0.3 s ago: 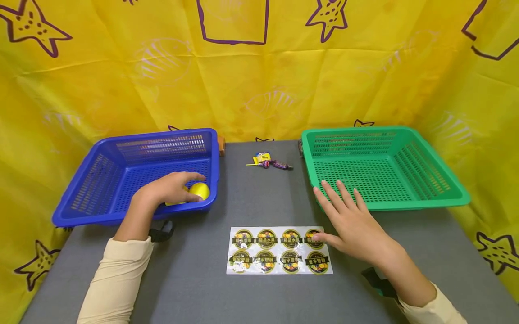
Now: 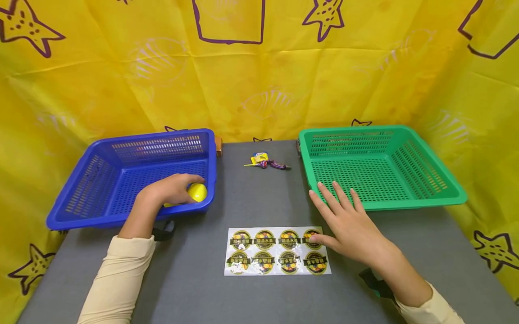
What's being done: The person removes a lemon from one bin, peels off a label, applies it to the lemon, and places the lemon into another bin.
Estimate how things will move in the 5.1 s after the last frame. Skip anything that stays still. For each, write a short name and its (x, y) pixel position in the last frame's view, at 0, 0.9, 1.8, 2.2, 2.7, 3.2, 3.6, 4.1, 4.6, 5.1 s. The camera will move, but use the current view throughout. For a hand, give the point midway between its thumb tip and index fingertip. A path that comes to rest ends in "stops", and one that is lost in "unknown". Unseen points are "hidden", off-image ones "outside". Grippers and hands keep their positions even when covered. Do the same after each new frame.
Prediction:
yellow lemon: (196, 192) (181, 179) (262, 200) (261, 200) (266, 202) (265, 200) (273, 199) stops
left hand: (197, 194) (182, 178) (263, 199) (262, 199) (265, 200) (263, 198) (264, 199) (244, 235) (238, 241) (238, 242)

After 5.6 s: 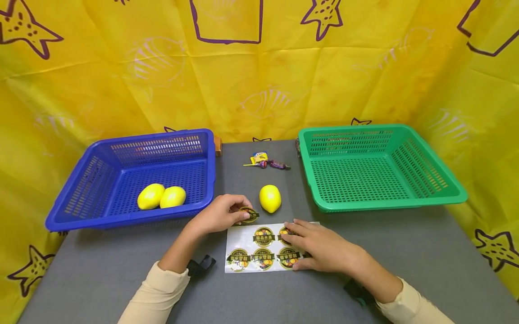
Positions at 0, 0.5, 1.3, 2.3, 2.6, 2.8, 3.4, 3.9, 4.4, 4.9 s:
yellow lemon: (270, 198) (270, 198) (271, 199) (269, 200) (270, 200) (270, 200) (270, 200) (271, 200) (267, 205) (297, 166)
round black and gold sticker: (247, 215) (262, 195) (270, 193) (269, 193) (271, 196) (271, 197) (271, 196) (271, 195) (266, 203) (299, 163)
left hand: (247, 217) (258, 193) (266, 190) (265, 192) (267, 192) (266, 192) (265, 191) (265, 191) (258, 192) (256, 194)
right hand: (285, 253) (275, 205) (268, 199) (265, 189) (266, 190) (268, 190) (271, 190) (267, 193) (260, 207) (291, 167)

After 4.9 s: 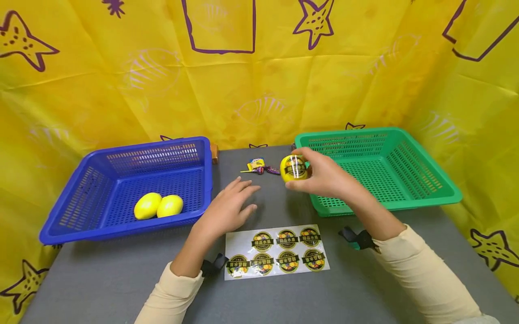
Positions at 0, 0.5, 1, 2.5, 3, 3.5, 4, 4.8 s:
yellow lemon: (294, 169) (321, 161) (314, 165) stops
yellow lemon: (170, 207) (170, 207) (170, 207) (170, 207) (170, 207) (170, 207) (170, 205) (181, 206)
round black and gold sticker: (295, 167) (321, 158) (311, 161) stops
left hand: (253, 199) (224, 198) (221, 197) (223, 199) (224, 200) (207, 189) (165, 201) (177, 209)
right hand: (287, 171) (317, 161) (309, 163) (310, 159) (316, 161) (300, 199) (300, 199) unknown

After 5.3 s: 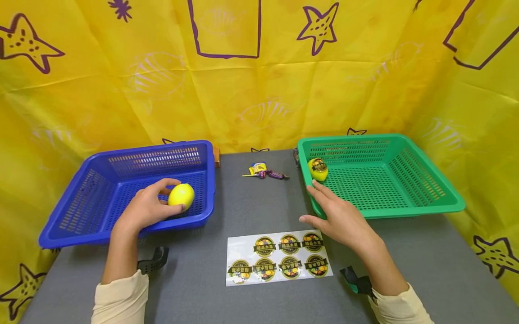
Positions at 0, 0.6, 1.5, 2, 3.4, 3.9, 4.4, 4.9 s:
yellow lemon: (181, 197) (197, 181) (266, 209) (259, 207) (273, 210) stops
left hand: (178, 197) (196, 179) (266, 203) (261, 206) (260, 242) (262, 247) stops
right hand: (303, 204) (304, 202) (303, 200) (304, 200) (294, 222) (282, 261) stops

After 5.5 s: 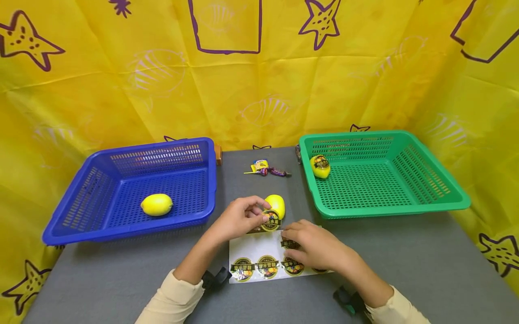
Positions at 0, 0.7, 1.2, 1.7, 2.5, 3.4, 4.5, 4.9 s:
yellow lemon: (275, 207) (275, 208) (276, 209) (276, 210) (275, 209) (276, 210) (304, 176) (341, 150)
round black and gold sticker: (270, 221) (275, 204) (276, 203) (276, 203) (274, 204) (277, 206) (308, 172) (342, 144)
left hand: (267, 217) (268, 199) (269, 201) (270, 203) (267, 204) (269, 205) (218, 190) (218, 189)
right hand: (281, 247) (275, 202) (273, 200) (272, 201) (275, 199) (268, 205) (299, 177) (336, 148)

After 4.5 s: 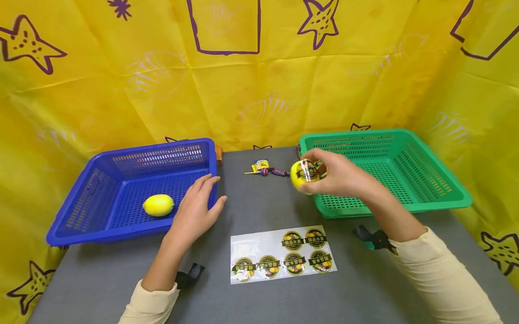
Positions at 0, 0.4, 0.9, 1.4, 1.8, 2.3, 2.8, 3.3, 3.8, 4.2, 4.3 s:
yellow lemon: (304, 176) (341, 149) (337, 161) stops
round black and gold sticker: (307, 171) (342, 143) (336, 158) (336, 159) (336, 159) stops
right hand: (299, 176) (336, 147) (333, 160) (333, 162) (333, 159) (348, 155) (299, 190) (299, 193) (300, 193) (306, 192) (308, 193)

